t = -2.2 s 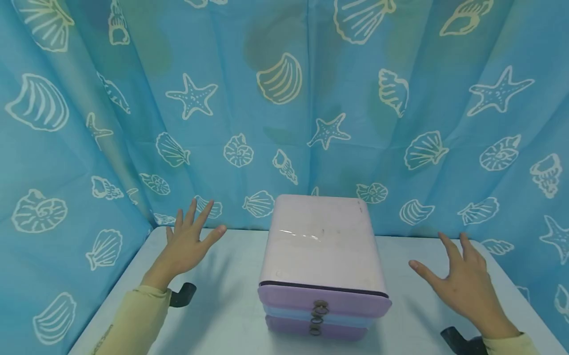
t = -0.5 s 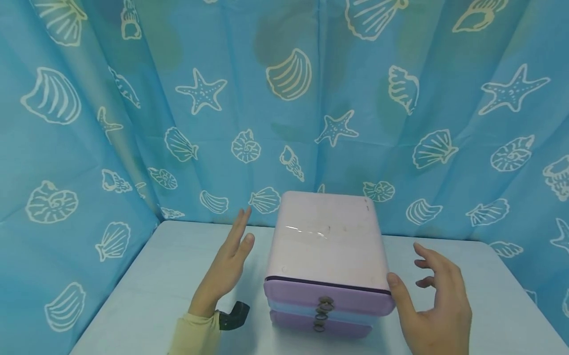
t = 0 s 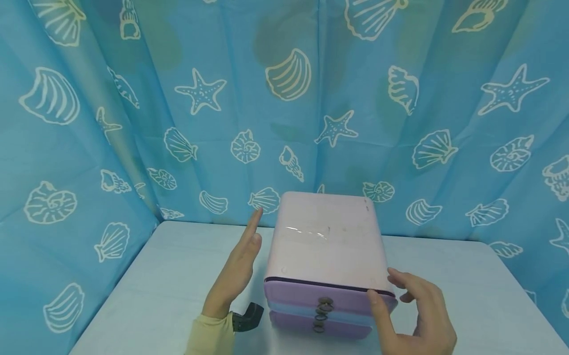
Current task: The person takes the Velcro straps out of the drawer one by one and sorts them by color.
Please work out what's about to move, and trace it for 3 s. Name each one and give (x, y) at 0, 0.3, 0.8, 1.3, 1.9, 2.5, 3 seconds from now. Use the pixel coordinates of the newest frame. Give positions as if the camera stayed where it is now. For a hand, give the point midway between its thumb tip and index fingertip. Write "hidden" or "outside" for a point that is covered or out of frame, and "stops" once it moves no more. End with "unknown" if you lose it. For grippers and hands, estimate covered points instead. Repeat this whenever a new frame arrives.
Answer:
right hand: (380, 274) (357, 288) (337, 299) (326, 306) (326, 305) (327, 305) (328, 310)

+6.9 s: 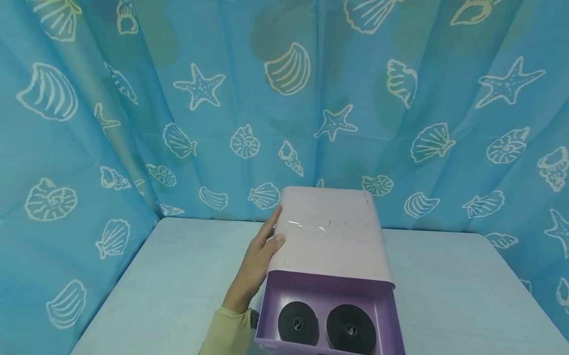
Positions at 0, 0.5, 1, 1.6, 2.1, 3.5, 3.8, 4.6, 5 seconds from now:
larger black Velcro roll: (350, 329) (350, 329) (350, 329) (350, 329) (350, 329) (357, 319) (365, 316) (406, 286) (417, 270)

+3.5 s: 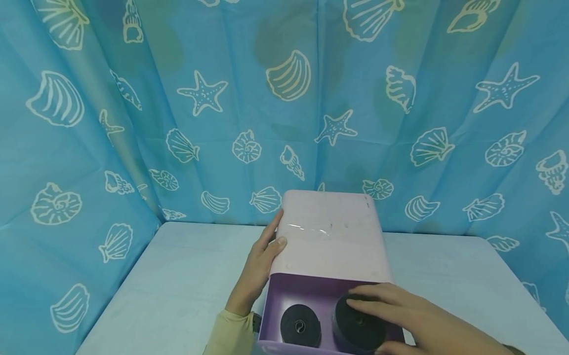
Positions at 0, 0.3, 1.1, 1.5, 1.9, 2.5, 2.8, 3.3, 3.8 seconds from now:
larger black Velcro roll: (359, 321) (367, 318) (407, 288) (418, 272) (419, 267) (412, 267) (409, 270) (404, 280) (402, 285)
right hand: (362, 318) (371, 314) (406, 284) (414, 267) (416, 262) (410, 264) (405, 267) (400, 278) (398, 283)

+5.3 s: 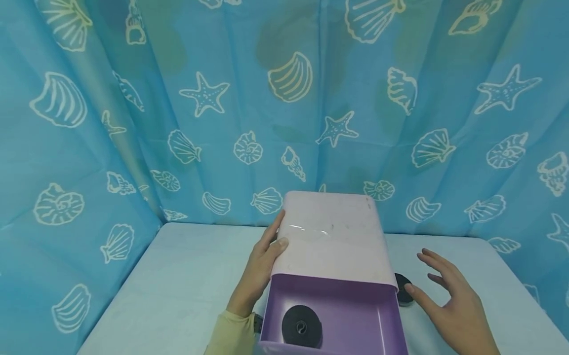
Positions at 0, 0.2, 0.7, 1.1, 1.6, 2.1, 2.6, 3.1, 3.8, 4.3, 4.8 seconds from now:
smaller black Velcro roll: (302, 327) (302, 327) (302, 327) (302, 327) (302, 327) (302, 327) (302, 327) (302, 330) (309, 327) (316, 321) (329, 300)
right hand: (408, 261) (406, 259) (372, 274) (346, 284) (330, 297) (316, 303) (307, 317) (306, 326) (308, 324) (317, 314) (330, 295)

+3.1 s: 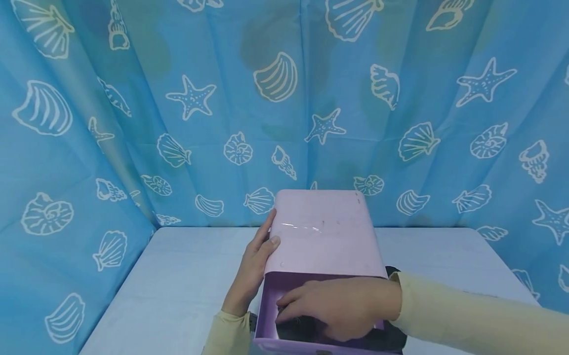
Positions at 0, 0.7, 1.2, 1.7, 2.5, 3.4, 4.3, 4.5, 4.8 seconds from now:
smaller black Velcro roll: (296, 325) (303, 322) (309, 315) (320, 294) (356, 268) (387, 260) (415, 257) (419, 257) (420, 259)
right hand: (299, 321) (301, 319) (308, 308) (320, 289) (356, 264) (384, 254) (412, 252) (416, 253) (418, 255)

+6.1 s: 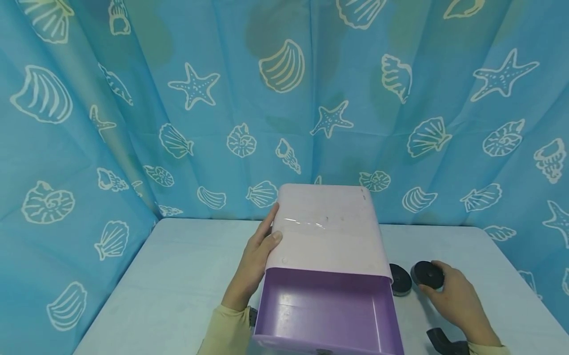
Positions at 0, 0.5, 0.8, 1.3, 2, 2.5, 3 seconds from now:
right hand: (427, 271) (427, 276) (427, 278) (426, 278) (422, 264) (414, 260) (408, 268)

